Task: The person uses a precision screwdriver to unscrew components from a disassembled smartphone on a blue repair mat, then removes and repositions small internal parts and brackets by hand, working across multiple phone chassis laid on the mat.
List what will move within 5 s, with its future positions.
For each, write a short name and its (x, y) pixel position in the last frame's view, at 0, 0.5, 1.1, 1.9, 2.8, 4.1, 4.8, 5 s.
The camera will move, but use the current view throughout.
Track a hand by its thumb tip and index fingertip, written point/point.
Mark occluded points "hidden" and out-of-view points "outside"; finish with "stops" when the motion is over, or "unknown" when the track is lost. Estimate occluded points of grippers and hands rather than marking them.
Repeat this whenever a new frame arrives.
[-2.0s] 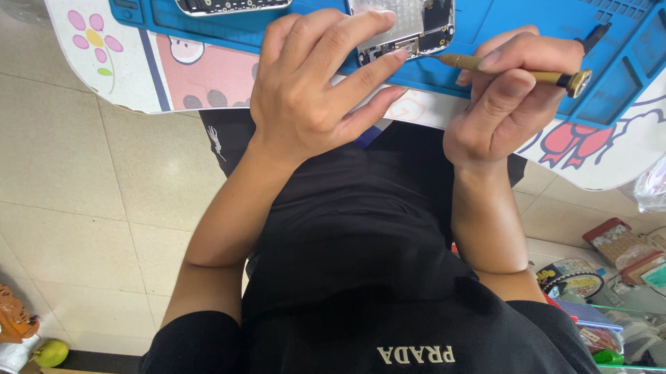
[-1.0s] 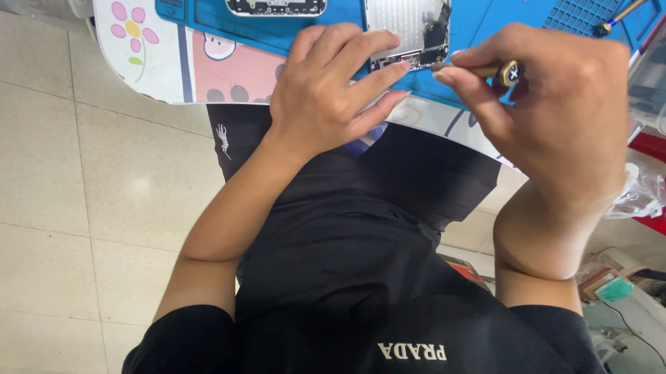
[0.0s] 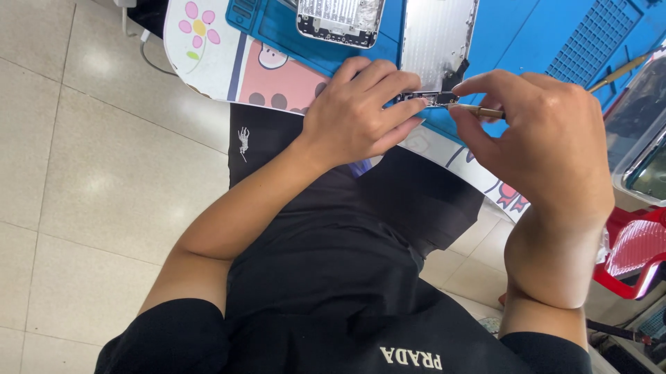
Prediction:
gold precision screwdriver: (485, 111) (486, 114) (488, 119) (487, 129) (513, 107) (505, 129) (484, 128) (481, 123)
left hand: (416, 122)/(421, 104) (416, 118)/(421, 103) (416, 116)/(424, 96) (411, 113)/(433, 76) (416, 111)/(435, 77) (417, 108)/(432, 79) (418, 116)/(422, 88) (419, 116)/(418, 99)
right hand: (455, 111)/(466, 90) (454, 114)/(462, 86) (457, 113)/(465, 86) (462, 124)/(479, 124) (461, 145)/(491, 113) (468, 155)/(495, 158) (540, 144)/(512, 126) (540, 137)/(509, 121)

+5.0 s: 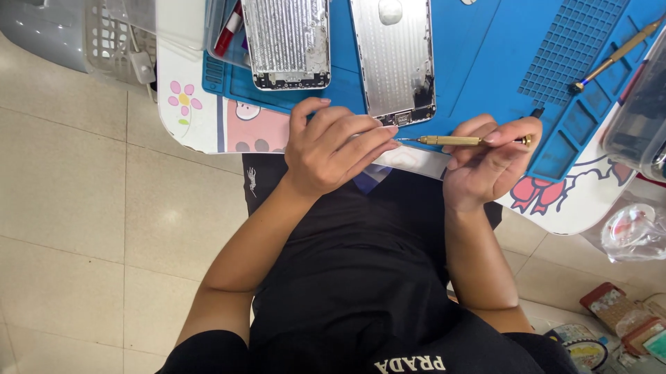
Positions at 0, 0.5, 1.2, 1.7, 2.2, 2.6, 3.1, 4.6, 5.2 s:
gold precision screwdriver: (463, 141) (461, 142) (460, 142) (463, 142) (462, 139) (464, 138) (466, 139) (451, 136) (450, 136)
left hand: (398, 143)/(391, 129) (398, 141)/(390, 132) (399, 141)/(388, 133) (401, 139)/(388, 132) (403, 144)/(389, 126) (401, 139)/(393, 130) (403, 138)/(392, 123) (395, 138)/(390, 113) (395, 139)/(390, 114)
right hand: (522, 151)/(494, 135) (515, 154)/(488, 136) (512, 154)/(487, 136) (468, 141)/(462, 129) (474, 137)/(456, 131) (474, 137)/(456, 130) (475, 139)/(459, 131) (453, 141)/(436, 129) (451, 140)/(435, 129)

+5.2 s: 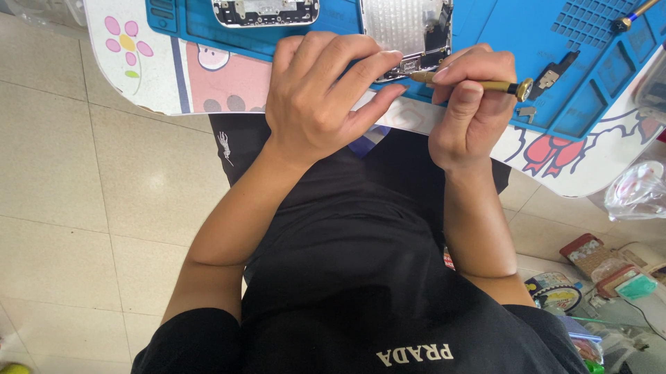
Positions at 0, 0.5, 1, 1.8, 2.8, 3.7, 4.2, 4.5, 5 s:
gold precision screwdriver: (466, 82) (466, 83) (450, 77) (408, 83) (406, 93) (408, 92) (406, 93) (401, 96) (407, 96)
left hand: (398, 88)/(393, 54) (397, 87)/(392, 55) (390, 89)/(388, 56) (385, 93)/(386, 60) (382, 95)/(380, 65) (384, 96)/(383, 60) (382, 95)/(379, 60) stops
right hand: (469, 87)/(447, 74) (464, 88)/(446, 74) (437, 70)/(429, 70) (398, 94)/(435, 92) (385, 104)/(405, 74) (380, 96)/(405, 66) (380, 104)/(399, 71) (390, 99)/(402, 91) (387, 103)/(407, 91)

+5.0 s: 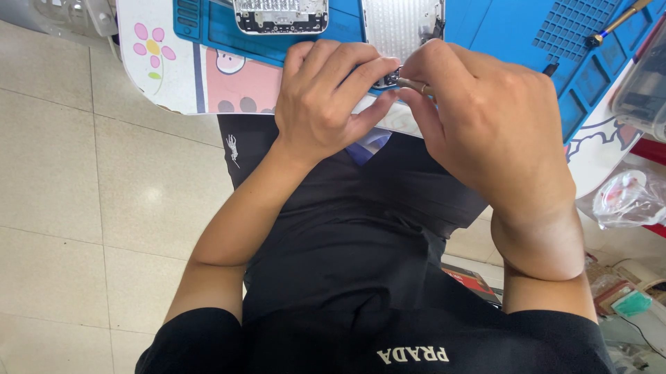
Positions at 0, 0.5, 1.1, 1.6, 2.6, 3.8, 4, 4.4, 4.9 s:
gold precision screwdriver: (420, 88) (439, 87) outside (606, 138) (568, 117) (567, 112) (564, 111) (559, 104) (563, 68)
left hand: (389, 92)/(390, 60) (390, 91)/(389, 59) (405, 97)/(401, 70) (413, 94)/(408, 71) (409, 97)/(406, 74) (406, 94)/(405, 76) (407, 95)/(406, 78) (407, 94)/(406, 77) (403, 89)/(406, 76)
right hand: (402, 96)/(422, 82) (403, 75)/(422, 66) outside (577, 114)/(585, 112) (569, 116)/(565, 105) (557, 111)/(564, 98) (565, 112)/(563, 104) (563, 106)/(568, 104) (552, 70)/(553, 64)

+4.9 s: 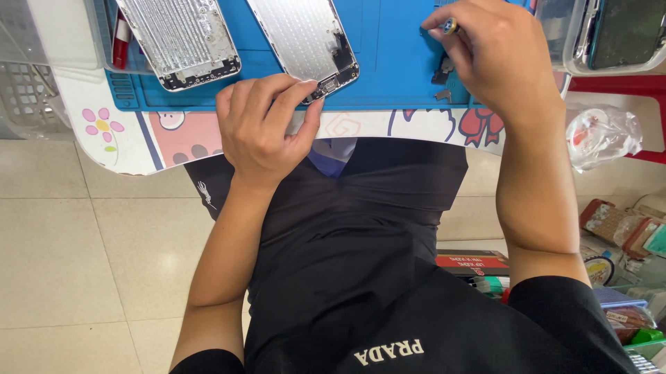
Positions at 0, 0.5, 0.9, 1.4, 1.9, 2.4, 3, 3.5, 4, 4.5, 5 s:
gold precision screwdriver: (451, 28) (481, 47) (468, 42) (453, 12) (501, 81) (493, 90) (432, 161) (401, 171) (387, 171) (386, 170) (489, 158)
small metal bracket: (443, 96) (443, 96) (443, 96) (443, 96) (449, 87) (452, 89) hidden hidden hidden (362, 187) (352, 173)
left hand: (318, 95)/(311, 84) (318, 96)/(311, 85) (318, 94)/(311, 83) (319, 94)/(311, 83) (320, 93)/(314, 79) (326, 98)/(323, 84) (421, 192)/(430, 180) (393, 213)/(404, 184) (379, 204)/(381, 173) (377, 195)/(371, 167) (362, 179)/(356, 153)
right hand: (444, 33)/(440, 28) (459, 62)/(465, 50) (463, 58)/(466, 53) (450, 29)/(452, 22) (465, 83)/(479, 80) (464, 94)/(480, 87) (420, 177)/(417, 163) (391, 175)/(381, 180) (377, 178)/(376, 183) (364, 182)/(362, 179) (432, 180)/(481, 175)

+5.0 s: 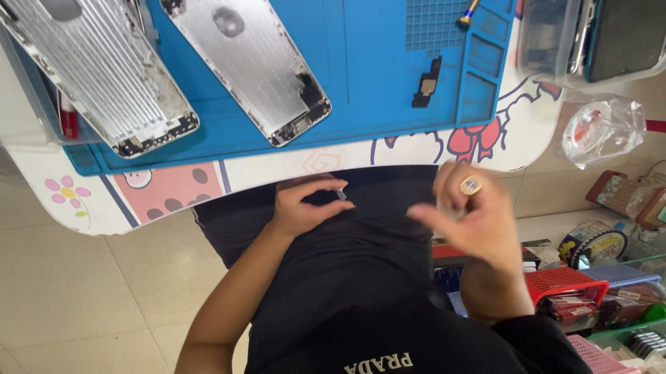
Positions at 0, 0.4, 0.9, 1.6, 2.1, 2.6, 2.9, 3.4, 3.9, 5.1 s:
gold precision screwdriver: (468, 189) (478, 80) (478, 89) (473, 102) (470, 120) (466, 112) (465, 111) (464, 119) stops
small metal bracket: (341, 194) (337, 192) (338, 190) hidden hidden hidden hidden (419, 101) (424, 96) hidden
left hand: (349, 204)/(340, 181) (346, 204)/(339, 181) (347, 200)/(339, 178) (345, 193)/(337, 168) (357, 169)/(359, 145) (340, 190)/(339, 174) (349, 216)/(350, 224) (417, 102)/(411, 95) (424, 93)/(421, 87) (371, 83)/(374, 77)
right hand: (413, 212)/(461, 207) (414, 107)/(454, 68) (414, 109)/(461, 74) (412, 112)/(469, 91) (409, 119)/(461, 107) (406, 117)/(464, 107) (407, 113)/(464, 112) (410, 115)/(463, 118) stops

